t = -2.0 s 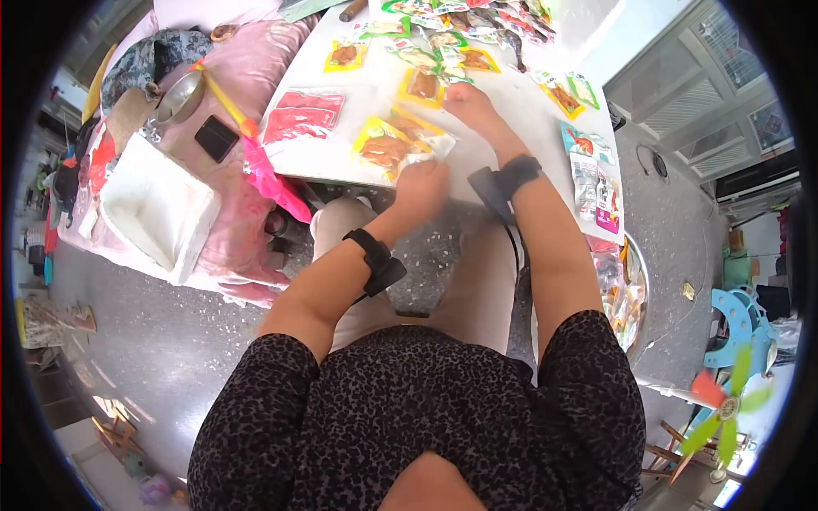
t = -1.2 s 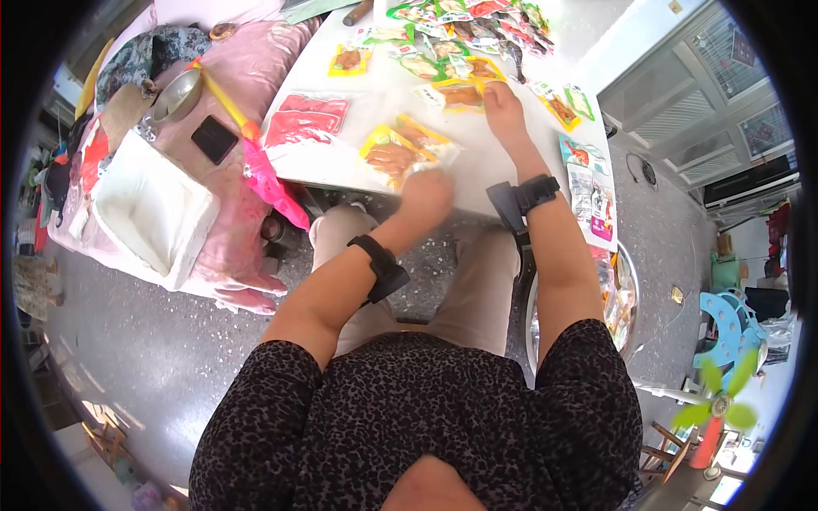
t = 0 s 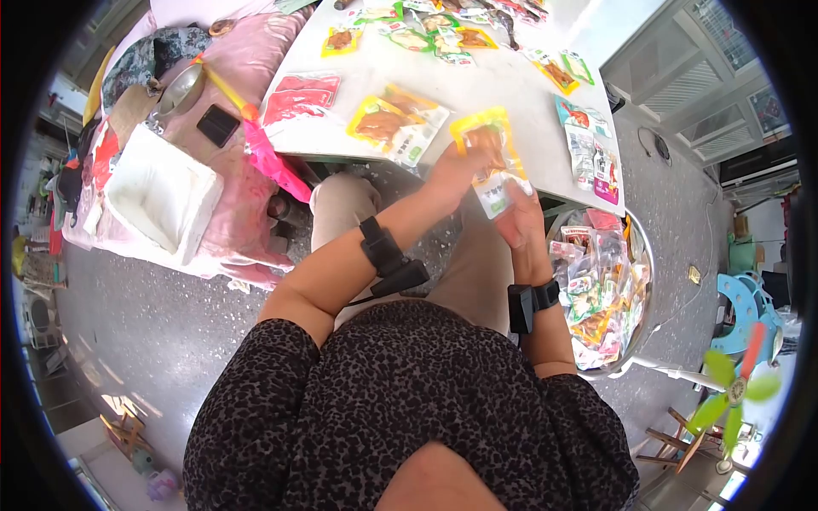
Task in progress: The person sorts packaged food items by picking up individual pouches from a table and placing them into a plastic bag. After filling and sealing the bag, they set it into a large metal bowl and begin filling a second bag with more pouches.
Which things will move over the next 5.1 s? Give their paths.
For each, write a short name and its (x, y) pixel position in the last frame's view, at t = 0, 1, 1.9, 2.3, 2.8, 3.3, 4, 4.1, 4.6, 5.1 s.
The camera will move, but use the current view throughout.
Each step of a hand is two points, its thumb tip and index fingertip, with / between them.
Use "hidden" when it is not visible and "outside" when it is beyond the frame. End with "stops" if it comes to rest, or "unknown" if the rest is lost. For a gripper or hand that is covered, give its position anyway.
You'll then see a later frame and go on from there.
clear zip bag with yellow pouches: (399, 124) (400, 122) (398, 116) (401, 120) (439, 142) (477, 227) (648, 291) (648, 289) hidden hidden
yellow food pouch: (491, 157) (474, 156) (401, 108) (403, 113) (453, 158) (483, 237) hidden hidden hidden hidden
left hand: (490, 153)/(494, 143) (445, 149)/(442, 146) (446, 152)/(444, 145) (423, 170)/(434, 151) (421, 86)/(437, 89) (448, 187)/(458, 189) (386, 214)/(390, 212) (381, 213)/(385, 211) (345, 192)/(350, 186) (186, 189)/(170, 180)
right hand: (511, 178)/(506, 165) (493, 157)/(487, 145) (436, 136)/(428, 129) (489, 147)/(488, 142) (485, 108)/(488, 81) (499, 214)/(503, 208) (655, 298)/(654, 301) (646, 304)/(647, 304) (554, 218)/(557, 212) (491, 218)/(494, 206)

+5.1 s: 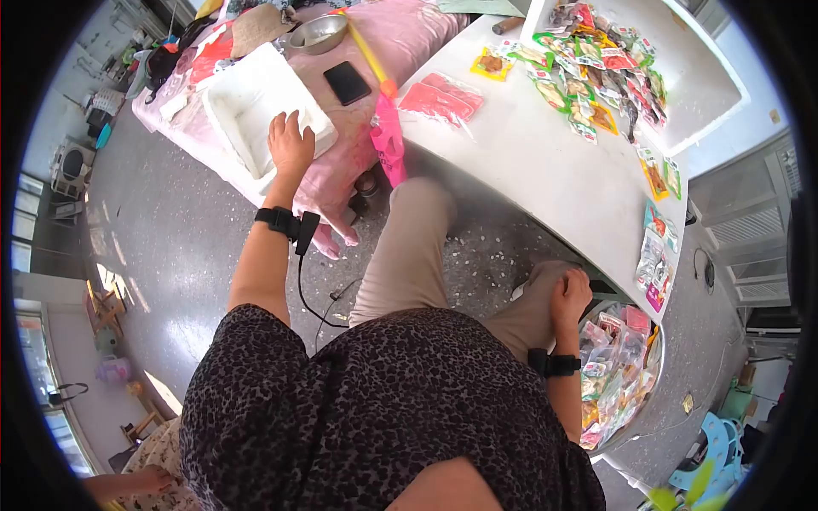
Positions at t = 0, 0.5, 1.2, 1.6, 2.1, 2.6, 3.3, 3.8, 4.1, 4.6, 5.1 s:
clear zip bag: hidden (267, 123) (412, 170) (471, 212) (466, 231) (471, 229) (510, 195) (528, 146) stops
green food pouch: (582, 115) (582, 115) (582, 115) (582, 115) (582, 115) (582, 115) (582, 115) (582, 115) (582, 115) (581, 118) (595, 193)
left hand: (305, 128)/(293, 111) (284, 134)/(282, 135) (431, 188)/(429, 190) (503, 227)/(500, 232) (502, 236)/(505, 241) (506, 242)/(505, 244) (526, 244)/(533, 225) (535, 181)/(535, 178) stops
right hand: (562, 282)/(568, 274) (563, 281)/(568, 273) (555, 272)/(561, 265) (506, 241)/(505, 229) (508, 245)/(503, 237) (505, 253)/(501, 245) (537, 228)/(531, 224) (564, 181)/(560, 180) (584, 156)/(590, 150) (584, 143)/(582, 139) (614, 223)/(622, 213)

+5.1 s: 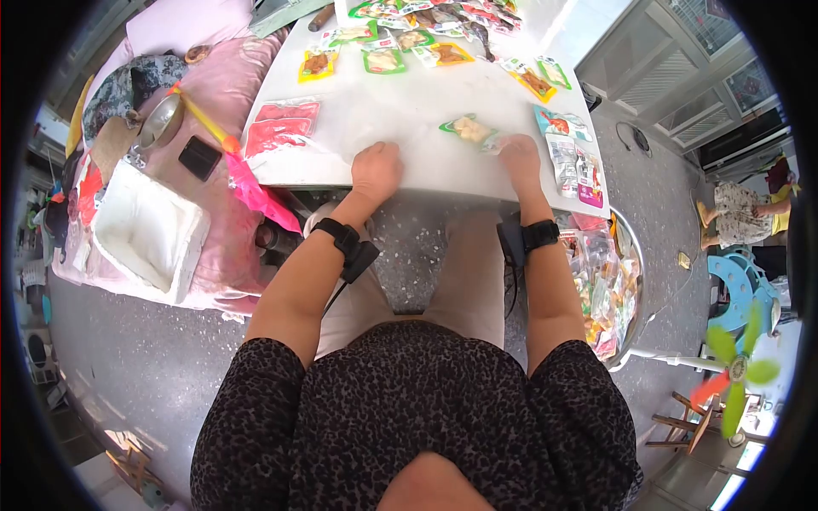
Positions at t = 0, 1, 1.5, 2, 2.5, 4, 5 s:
clear zip bag: (371, 125) (375, 133) (379, 130) (377, 133) (374, 131) (400, 145) (382, 128)
green food pouch: (473, 130) (440, 141) (461, 138) (450, 166) (447, 175) (416, 155) (385, 129)
left hand: (394, 157)/(392, 155) (406, 157)/(401, 158) (405, 157)/(400, 158) (411, 155)/(410, 156) (406, 150)/(405, 154) (429, 170)/(426, 169) (417, 177)/(417, 172)
right hand: (506, 149)/(510, 135) (459, 149)/(470, 143) (469, 148)/(477, 133) (475, 174)/(469, 164) (472, 177)/(464, 169) (443, 175)/(447, 165) (432, 64)/(439, 63)

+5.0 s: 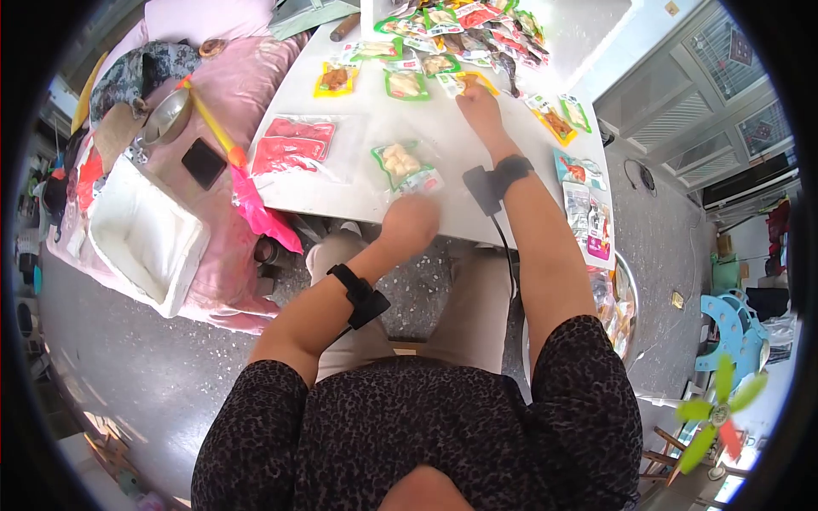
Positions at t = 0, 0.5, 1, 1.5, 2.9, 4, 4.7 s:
clear zip bag: (401, 166) (397, 166) (400, 168) (404, 184) (409, 180) (410, 178) (410, 185)
green food pouch: (404, 167) (400, 164) (404, 168) (408, 187) (413, 180) (413, 177) (404, 177)
green food pouch: (438, 64) (434, 64) (449, 93) (449, 250) (498, 245) (492, 216) (460, 206)
left hand: (432, 221)/(432, 216) (431, 219)/(435, 209) (437, 219)/(436, 210) (410, 210)/(445, 219) (437, 234)/(429, 208) (438, 214)/(434, 214) (447, 213)/(442, 207)
right hand: (458, 97)/(465, 96) (425, 68)/(432, 63) (475, 98)/(472, 88) (493, 254)/(486, 253) (513, 259)/(515, 240) (506, 235)/(510, 217) (473, 219)/(474, 200)

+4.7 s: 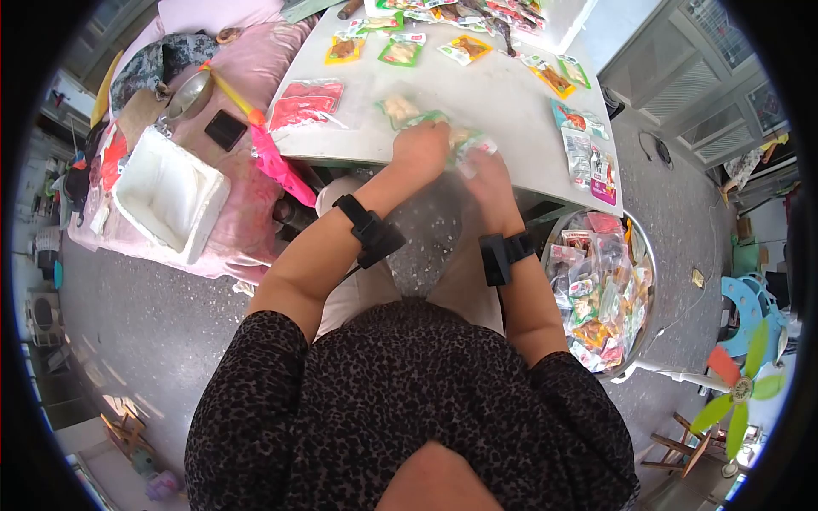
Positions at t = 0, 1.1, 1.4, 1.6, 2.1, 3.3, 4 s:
clear zip bag: (405, 118) (398, 116) (408, 113) (407, 111) (401, 108) stops
green food pouch: (400, 111) (402, 104) (413, 103) (408, 98) (402, 95) (392, 94) (392, 93)
green food pouch: (455, 139) (393, 119) (401, 116) stops
green food pouch: outside outside outside outside outside outside (396, 26)
left hand: (441, 141)/(436, 137) (445, 162)/(443, 141) (438, 174)/(439, 140) (441, 166)/(440, 133) stops
right hand: (468, 149)/(469, 134) (449, 144)/(444, 139) (474, 127)/(473, 122) (492, 107)/(491, 101) (466, 48)/(469, 47) (402, 5)/(403, 3) (424, 40)/(425, 40)

